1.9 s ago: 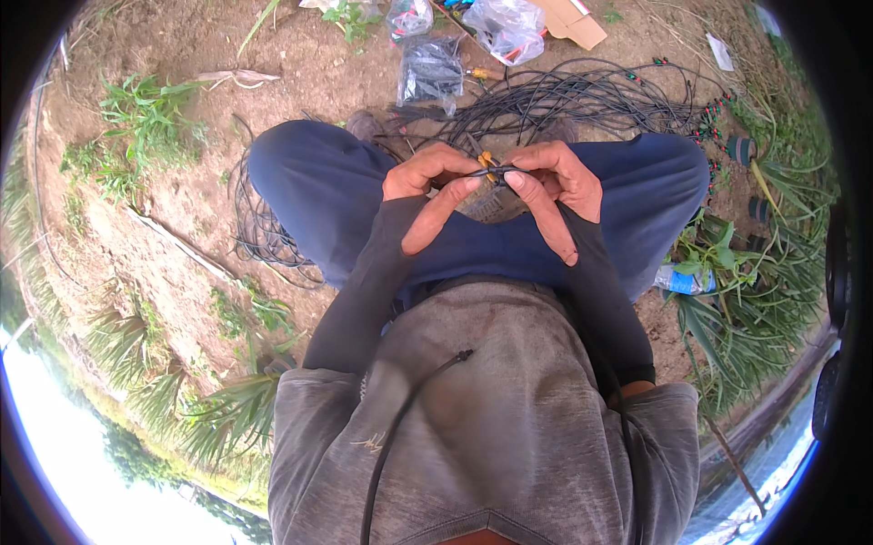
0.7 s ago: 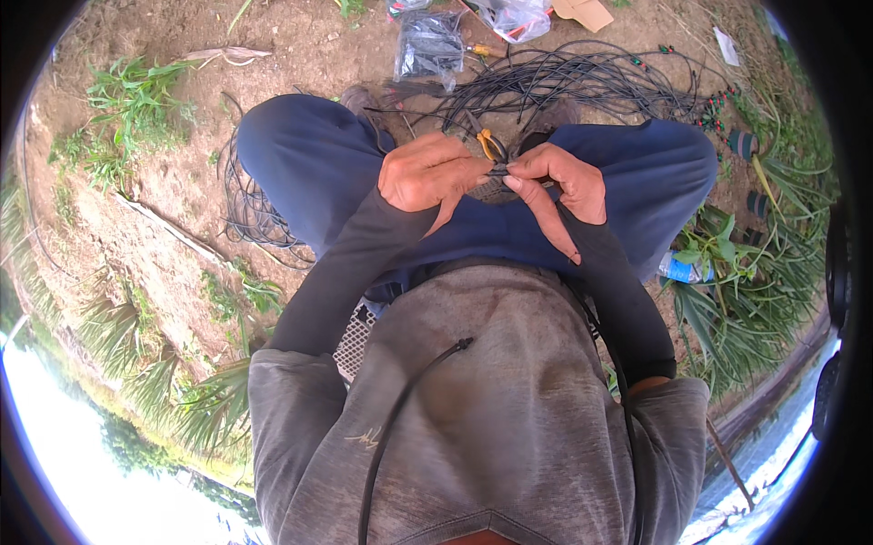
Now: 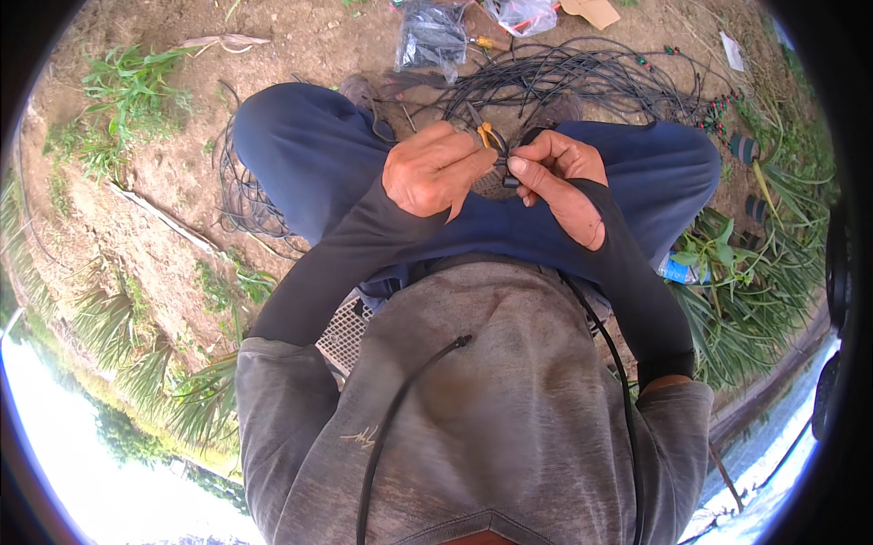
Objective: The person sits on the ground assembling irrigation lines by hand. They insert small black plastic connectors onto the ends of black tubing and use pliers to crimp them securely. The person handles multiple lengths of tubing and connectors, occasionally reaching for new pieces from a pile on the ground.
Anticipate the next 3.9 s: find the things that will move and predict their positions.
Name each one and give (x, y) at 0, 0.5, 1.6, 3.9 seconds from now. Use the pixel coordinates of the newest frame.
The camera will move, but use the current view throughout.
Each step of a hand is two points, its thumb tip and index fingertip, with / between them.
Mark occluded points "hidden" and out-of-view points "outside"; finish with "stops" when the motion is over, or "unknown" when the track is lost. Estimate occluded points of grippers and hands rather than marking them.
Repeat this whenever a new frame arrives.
black tubing length: (387, 128) (396, 126) (410, 143) (430, 159)
black plastic connector: (510, 174) (519, 168) (525, 201) (521, 213)
left hand: (473, 168)/(493, 156) (490, 169)/(492, 174) (496, 212)/(485, 210) (517, 200)/(496, 230)
right hand: (515, 164)/(515, 167) (526, 177)/(517, 151) (541, 206)/(530, 189) (541, 220)/(537, 217)

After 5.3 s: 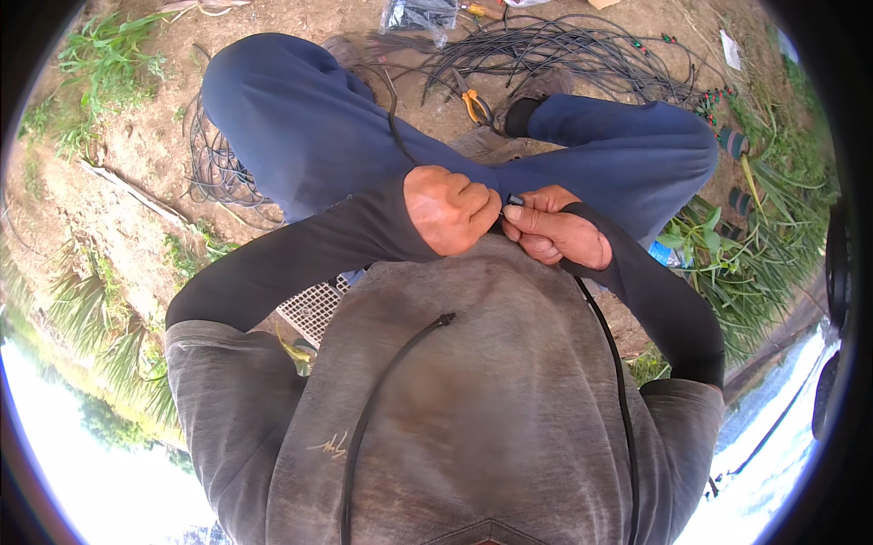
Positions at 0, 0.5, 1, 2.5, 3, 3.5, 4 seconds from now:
black tubing length: (393, 125) (384, 105) (408, 113) (403, 108) (424, 120) (417, 89) (470, 168)
black plastic connector: (514, 202) (515, 161) (537, 171) (521, 174) (519, 176) (523, 139) (542, 114)
left hand: (468, 216)/(472, 205) (482, 174)/(474, 165) (513, 177)/(512, 197) (498, 173)/(493, 167) (516, 169)/(495, 209) (508, 119)/(496, 168) (516, 100)/(535, 144)
right hand: (511, 206)/(520, 238) (527, 189)/(522, 149) (547, 182)/(551, 160) (522, 181)/(526, 173) (523, 194)/(528, 178) (525, 152)/(525, 132) (556, 100)/(548, 100)

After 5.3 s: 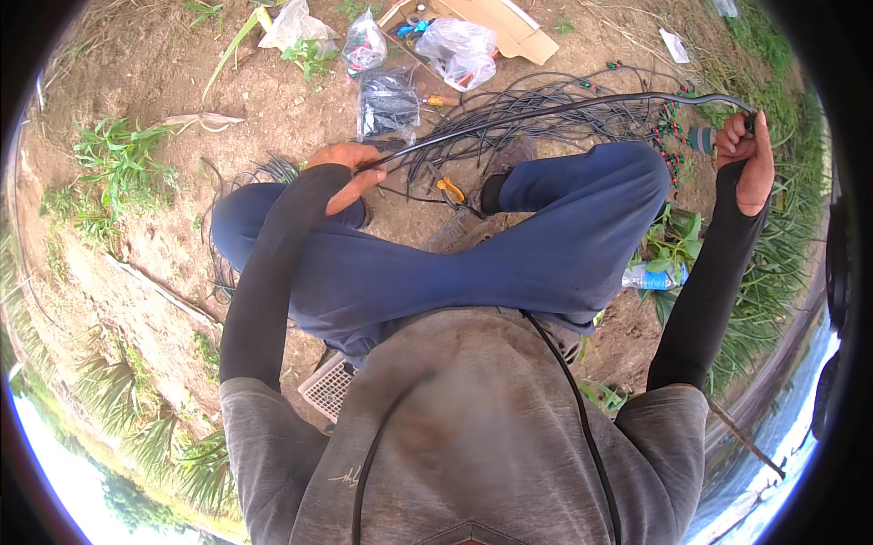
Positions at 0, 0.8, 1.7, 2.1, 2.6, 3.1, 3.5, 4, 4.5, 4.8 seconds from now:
black tubing length: (559, 109) (613, 102) hidden hidden hidden hidden hidden hidden hidden hidden
left hand: (381, 173)/(381, 164) (479, 138)/(483, 118) (332, 20)/(320, 13) (310, 27)/(298, 21) (312, 24)/(302, 24) (315, 24)/(307, 21) (315, 32)/(302, 32) (347, 34)/(341, 34) (375, 46)/(374, 49) (369, 62)/(367, 62)
right hand: (760, 115)/(745, 119) (756, 178)/(744, 168) (445, 141)/(442, 139) (426, 148)/(420, 136) (413, 136)/(415, 131) (422, 133)/(421, 133) (417, 145)/(415, 132) (444, 136)/(443, 129) (355, 135)/(354, 141) (318, 183)/(315, 175)

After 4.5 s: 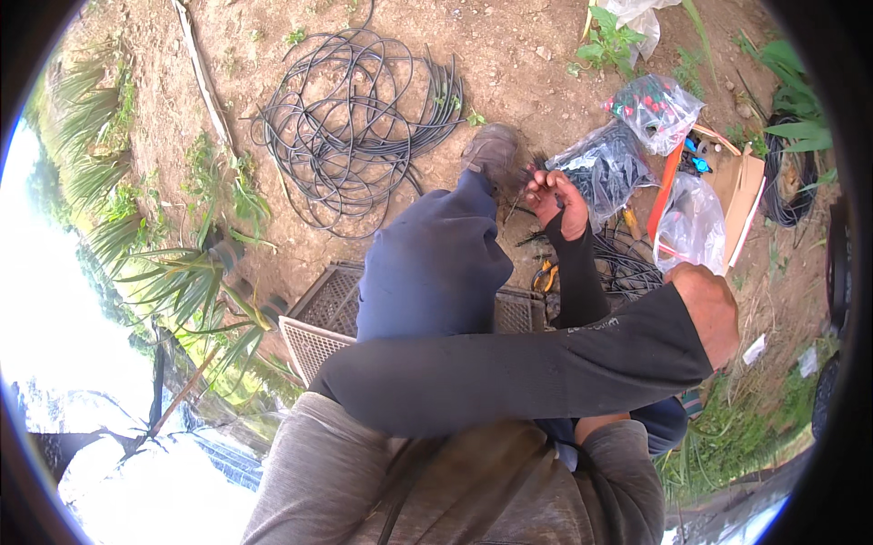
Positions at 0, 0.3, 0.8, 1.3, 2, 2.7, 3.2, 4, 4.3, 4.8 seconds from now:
black tubing length: hidden hidden hidden (461, 76) hidden hidden hidden hidden hidden (545, 420)
black plastic connector: hidden hidden hidden (575, 95) (686, 372) (603, 462) (559, 470) (546, 460) stops
small black barbed fitting: hidden hidden hidden hidden (715, 320) (599, 449) (559, 455) (544, 456) hidden hidden
left hand: (700, 323)/(697, 303) (681, 345)/(682, 320) (675, 351)/(681, 320) unknown
right hand: (560, 179)/(552, 182) (468, 139)/(471, 122) (459, 132)/(465, 116) (572, 39)/outside (697, 392)/(710, 350) (601, 467)/(613, 453) (563, 474)/(571, 468) (551, 467)/(555, 468) (545, 459)/(540, 453) (541, 464)/(551, 462)

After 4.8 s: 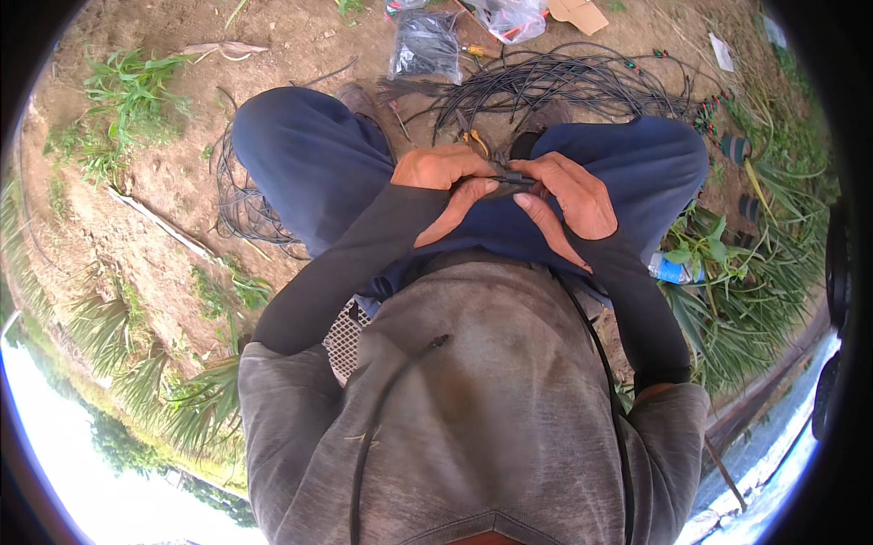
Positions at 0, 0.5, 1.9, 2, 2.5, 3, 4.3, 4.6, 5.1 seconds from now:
black tubing length: (436, 129) (407, 183) (403, 192) (404, 193) (403, 195) (410, 199) (404, 194) (394, 190) (385, 183)
black plastic connector: (514, 180) (510, 252) (505, 272) (505, 274) (506, 270) (510, 273) (499, 282) (507, 259) (504, 240)
left hand: (484, 185)/(488, 175) (491, 261)/(489, 277) (479, 273)/(483, 283) (479, 278)/(481, 282) (482, 283)/(468, 273) (493, 283)/(474, 284) (482, 287)/(464, 287) (480, 275)/(470, 269) (477, 253)/(471, 249)
right hand: (529, 193)/(522, 170) (519, 258)/(536, 251) (521, 272)/(509, 255) (523, 272)/(512, 257) (501, 279)/(515, 293) (499, 290)/(511, 292) (517, 278)/(515, 269) (503, 270)/(520, 275) (500, 244)/(512, 278)

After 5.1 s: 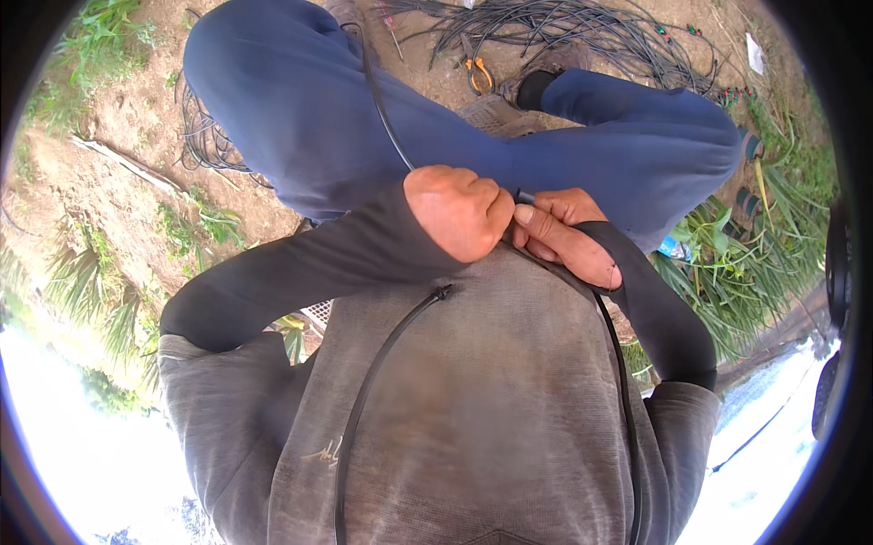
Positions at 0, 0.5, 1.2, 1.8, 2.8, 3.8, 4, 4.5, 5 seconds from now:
black tubing length: (381, 112) (448, 32) (628, 104) (617, 106) outside hidden hidden hidden hidden
black plastic connector: (524, 199) (719, 70) (735, 79) (713, 73) (806, 160) hidden hidden hidden hidden
left hand: (489, 209)/(482, 204) (700, 88)/(682, 92) (716, 69)/(702, 88) (700, 63)/(690, 98) (209, 5)/(214, 8) unknown
right hand: (520, 204)/(527, 244) (735, 94)/(732, 56) (762, 76)/(737, 60) (724, 65)/(701, 44) (816, 163)/(809, 149) outside outside outside outside

